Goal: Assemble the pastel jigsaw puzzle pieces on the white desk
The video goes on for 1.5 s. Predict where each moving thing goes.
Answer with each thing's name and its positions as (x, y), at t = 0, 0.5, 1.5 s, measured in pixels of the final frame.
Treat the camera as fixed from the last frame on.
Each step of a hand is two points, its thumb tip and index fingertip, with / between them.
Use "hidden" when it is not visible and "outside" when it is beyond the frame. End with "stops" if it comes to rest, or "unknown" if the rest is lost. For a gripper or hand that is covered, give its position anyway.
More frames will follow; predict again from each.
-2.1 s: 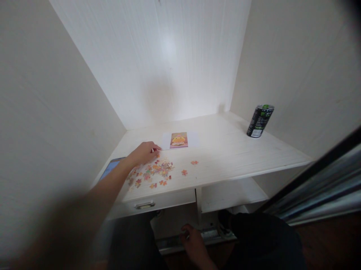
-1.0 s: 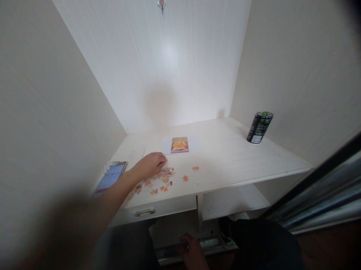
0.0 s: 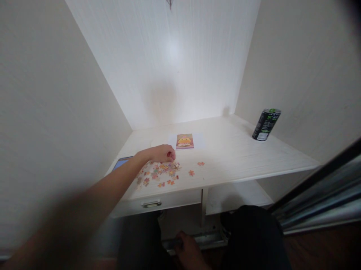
dusky pink puzzle piece: hidden (170, 158) (187, 156)
left hand: (174, 161)/(172, 160) (172, 161)/(172, 158) (185, 158)/(183, 158)
right hand: (180, 247)/(175, 239) (177, 254)/(173, 240) (178, 245)/(173, 235)

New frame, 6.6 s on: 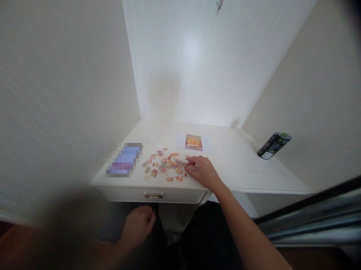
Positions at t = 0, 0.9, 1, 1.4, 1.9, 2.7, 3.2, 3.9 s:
left hand: (153, 212)/(150, 220) (144, 223)/(142, 231) (142, 225)/(140, 232) (141, 225)/(139, 232) (136, 221)/(133, 232) (128, 224)/(124, 236) (127, 224)/(123, 237) (125, 226)/(121, 238)
right hand: (187, 169)/(185, 161) (190, 168)/(188, 168) (189, 171)/(188, 171) (194, 172)/(193, 173) (187, 165)/(186, 167) (180, 171)/(178, 171) (178, 168)/(174, 169) (172, 170)/(168, 167)

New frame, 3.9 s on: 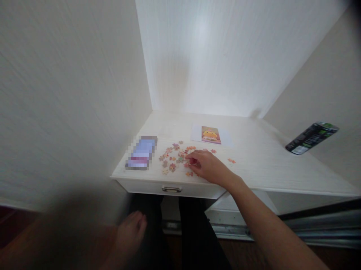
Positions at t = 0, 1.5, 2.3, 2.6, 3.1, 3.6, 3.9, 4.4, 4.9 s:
left hand: (144, 216)/(142, 226) (145, 216)/(142, 227) (144, 216)/(142, 227) (145, 217)/(142, 227) (157, 197)/(158, 194) (165, 174)/(164, 172) (162, 171)/(162, 172) (158, 167)/(159, 164) (159, 172)/(157, 174)
right hand: (192, 164)/(186, 161) (184, 162)/(180, 159) (177, 160)/(176, 162) (181, 160)/(177, 162) (169, 162)/(161, 162) (167, 159)/(166, 160) (170, 158)/(163, 159) (169, 154)/(166, 155) (189, 175)/(187, 177)

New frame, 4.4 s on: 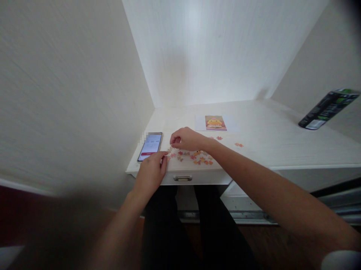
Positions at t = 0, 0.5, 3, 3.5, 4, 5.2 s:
left hand: (167, 158)/(168, 156) (168, 162)/(167, 165) (196, 171)/(196, 164) (212, 177)/(214, 169) (204, 168)/(206, 161) (238, 162)/(239, 157)
right hand: (176, 145)/(173, 147) (197, 161)/(195, 164) (280, 238)/(280, 233) (202, 148)/(201, 144) (204, 145)/(198, 139) (207, 145)/(200, 141)

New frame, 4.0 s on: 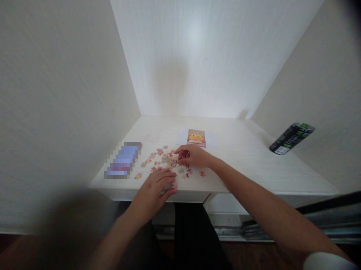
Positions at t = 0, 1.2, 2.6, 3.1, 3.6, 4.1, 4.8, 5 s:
light pink puzzle piece: hidden hidden (212, 175) (203, 171) stops
left hand: (174, 190)/(177, 182) (208, 185)/(210, 180) (189, 148)/(186, 146) (200, 177)/(199, 170) (195, 166)/(191, 160) (194, 172)/(194, 170) (196, 171)/(196, 173) (197, 171)/(197, 168)
right hand: (180, 163)/(175, 155) (183, 162)/(177, 158) (215, 175)/(206, 176) (204, 160)/(200, 159) (192, 163)/(191, 154) (190, 144)/(191, 140) (189, 138)/(192, 135) (188, 138)/(191, 136)

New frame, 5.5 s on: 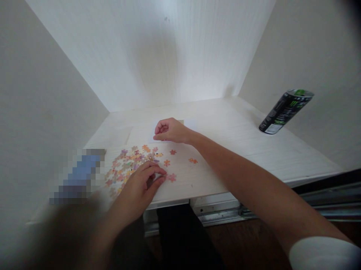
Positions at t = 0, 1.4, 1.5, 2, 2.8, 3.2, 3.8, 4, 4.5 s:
left hand: (164, 176)/(167, 177) (169, 196)/(171, 183) (170, 196)/(171, 185) (167, 191)/(169, 186) (164, 187)/(170, 183) (163, 188)/(168, 186) (163, 189)/(169, 186) (163, 189)/(169, 186) (161, 186)/(161, 179)
right hand: (153, 139)/(157, 135) (155, 134)/(159, 132) (155, 134)/(159, 132) (155, 131)/(159, 130) (155, 133)/(159, 131) (155, 134)/(159, 132) (156, 134)/(159, 132) (156, 135)/(160, 133) (166, 168)/(167, 162)

